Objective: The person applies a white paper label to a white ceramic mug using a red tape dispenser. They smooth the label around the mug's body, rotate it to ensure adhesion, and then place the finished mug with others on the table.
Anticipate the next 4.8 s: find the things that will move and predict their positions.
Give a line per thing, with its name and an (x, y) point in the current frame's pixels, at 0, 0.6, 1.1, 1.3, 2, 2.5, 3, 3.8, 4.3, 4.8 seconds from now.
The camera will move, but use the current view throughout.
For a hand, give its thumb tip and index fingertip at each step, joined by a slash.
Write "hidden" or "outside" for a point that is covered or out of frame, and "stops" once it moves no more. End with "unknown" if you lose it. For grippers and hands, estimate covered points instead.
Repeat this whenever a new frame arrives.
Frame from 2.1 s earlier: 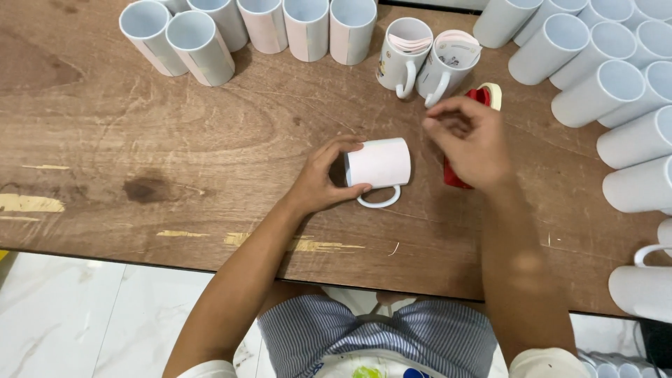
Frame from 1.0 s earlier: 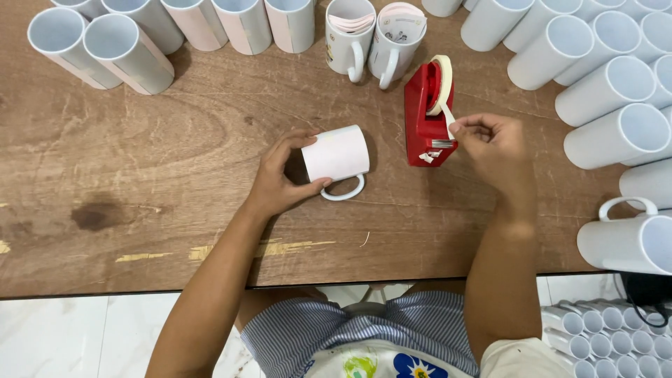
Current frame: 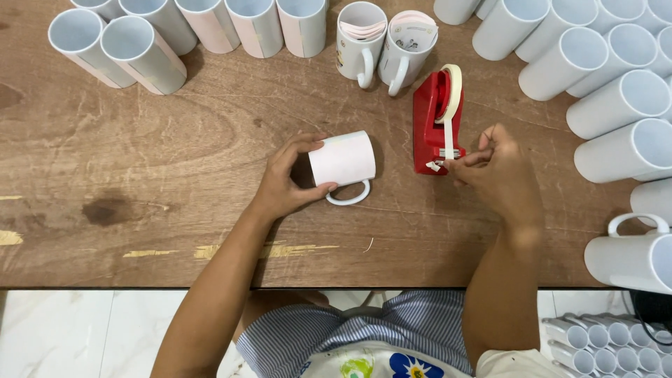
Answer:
small piece of masking tape: (449, 156) (418, 188) (364, 187) (357, 186) (348, 184) (351, 185) (351, 186) (349, 174) hidden hidden
left hand: (338, 187)/(322, 147) (337, 186)/(322, 147) (336, 187)/(321, 148) (336, 187)/(321, 148) (337, 187)/(322, 149) (336, 188)/(322, 149) (338, 187)/(324, 148) (331, 169)/(305, 133) (344, 175)/(320, 139) (344, 174)/(322, 142)
right hand: (446, 167)/(479, 152) (423, 191)/(418, 169) (368, 186)/(366, 184) (360, 192)/(358, 158) (348, 186)/(374, 159) (353, 189)/(380, 151) (352, 190)/(379, 135) (351, 181)/(372, 131) (352, 170)/(368, 130) (353, 172)/(364, 132)

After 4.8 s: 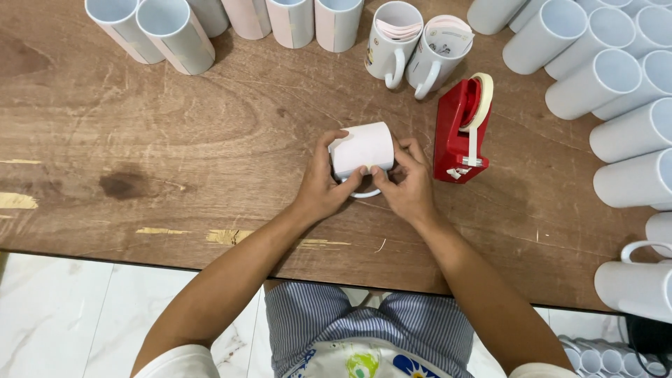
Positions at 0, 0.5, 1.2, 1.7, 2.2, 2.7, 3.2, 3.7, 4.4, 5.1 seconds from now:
right hand: (372, 169)/(388, 131) (370, 169)/(385, 131) (368, 166)/(387, 142) (368, 171)/(383, 142) (365, 175)/(382, 140) (369, 175)/(383, 140) (370, 175)/(383, 141) (372, 168)/(381, 142) (370, 170)/(379, 143) (369, 171)/(388, 139)

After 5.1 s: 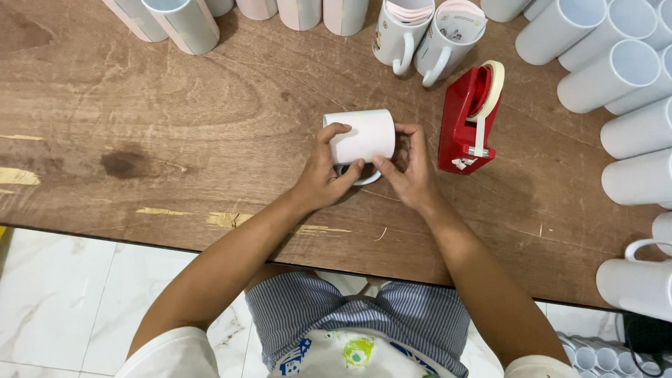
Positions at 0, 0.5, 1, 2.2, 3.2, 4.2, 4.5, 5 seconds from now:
white mug wrapped in paper label: (361, 138) (367, 137) (367, 145) (368, 148) (371, 150) (372, 151) (374, 151) (380, 148)
left hand: (359, 163)/(347, 131) (359, 172)/(370, 167) (363, 181)/(357, 149) (349, 162)/(349, 143) (354, 169)/(364, 153) (357, 175)/(366, 161) (357, 178)/(365, 166) (369, 183)/(385, 183)
right hand: (371, 159)/(392, 127) (381, 160)/(413, 95) (366, 184)/(383, 118) (369, 166)/(402, 109) (384, 166)/(406, 112) (365, 173)/(404, 115) (379, 170)/(406, 115) (398, 156)/(412, 119)

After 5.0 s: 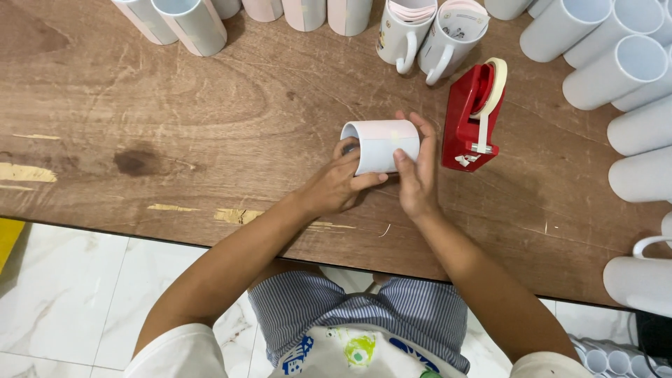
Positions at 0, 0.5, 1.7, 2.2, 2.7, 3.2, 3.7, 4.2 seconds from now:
left hand: (371, 180)/(387, 180) (365, 170)/(355, 124) (369, 158)/(358, 128) (369, 159)/(352, 125) (375, 178)/(367, 144) (373, 174)/(365, 138) (369, 161)/(351, 124) (368, 164)/(353, 129)
right hand: (400, 153)/(413, 116) (398, 151)/(407, 114) (388, 150)/(391, 116) (387, 151)/(390, 118) (397, 160)/(410, 109) (392, 161)/(398, 112) (373, 165)/(390, 113) (371, 164)/(387, 122)

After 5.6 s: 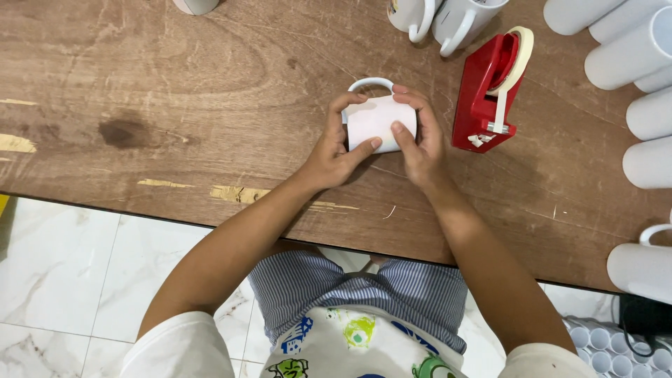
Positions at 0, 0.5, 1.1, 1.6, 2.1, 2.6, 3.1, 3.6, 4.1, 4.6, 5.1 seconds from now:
white mug wrapped in paper label: (381, 123) (382, 123) (381, 123) (380, 122) (381, 123) (383, 124) (377, 110) (381, 119) (374, 121) stops
left hand: (378, 139)/(364, 97) (375, 141)/(364, 104) (376, 139)/(363, 103) (376, 138)/(364, 101) (376, 139)/(364, 104) (378, 144)/(368, 112) (372, 146)/(369, 129) (371, 154)/(367, 120) (359, 136)/(356, 107) (361, 136)/(362, 109) (364, 139)/(368, 117)
right hand: (394, 125)/(397, 98) (379, 153)/(396, 91) (384, 145)/(398, 86) (387, 146)/(401, 86) (387, 150)/(401, 87) (391, 143)/(400, 89) (417, 126)/(442, 66) (408, 132)/(428, 75) (380, 143)/(402, 85) (373, 143)/(400, 87) (380, 141)/(399, 92)

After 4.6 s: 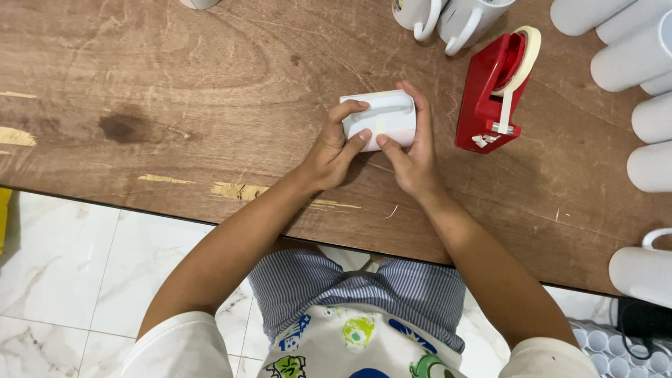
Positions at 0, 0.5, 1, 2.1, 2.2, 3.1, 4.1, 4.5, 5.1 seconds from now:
white mug wrapped in paper label: (379, 120) (380, 122) (383, 125) (381, 123) (380, 124) (365, 117) (363, 136) (357, 141) (318, 93)
left hand: (364, 134)/(366, 107) (367, 138)/(372, 115) (371, 144)/(381, 124) (365, 137)/(370, 112) (365, 137)/(371, 112) (362, 148)/(378, 139) (343, 164)/(367, 148) (322, 158)/(326, 129) (234, 80)/(221, 62)
right hand: (376, 141)/(405, 85) (384, 140)/(404, 90) (385, 139)/(405, 103) (381, 139)/(405, 94) (383, 138)/(402, 96) (391, 160)/(424, 72) (399, 131)/(404, 83) (381, 176)/(387, 90) (307, 128)/(341, 72)

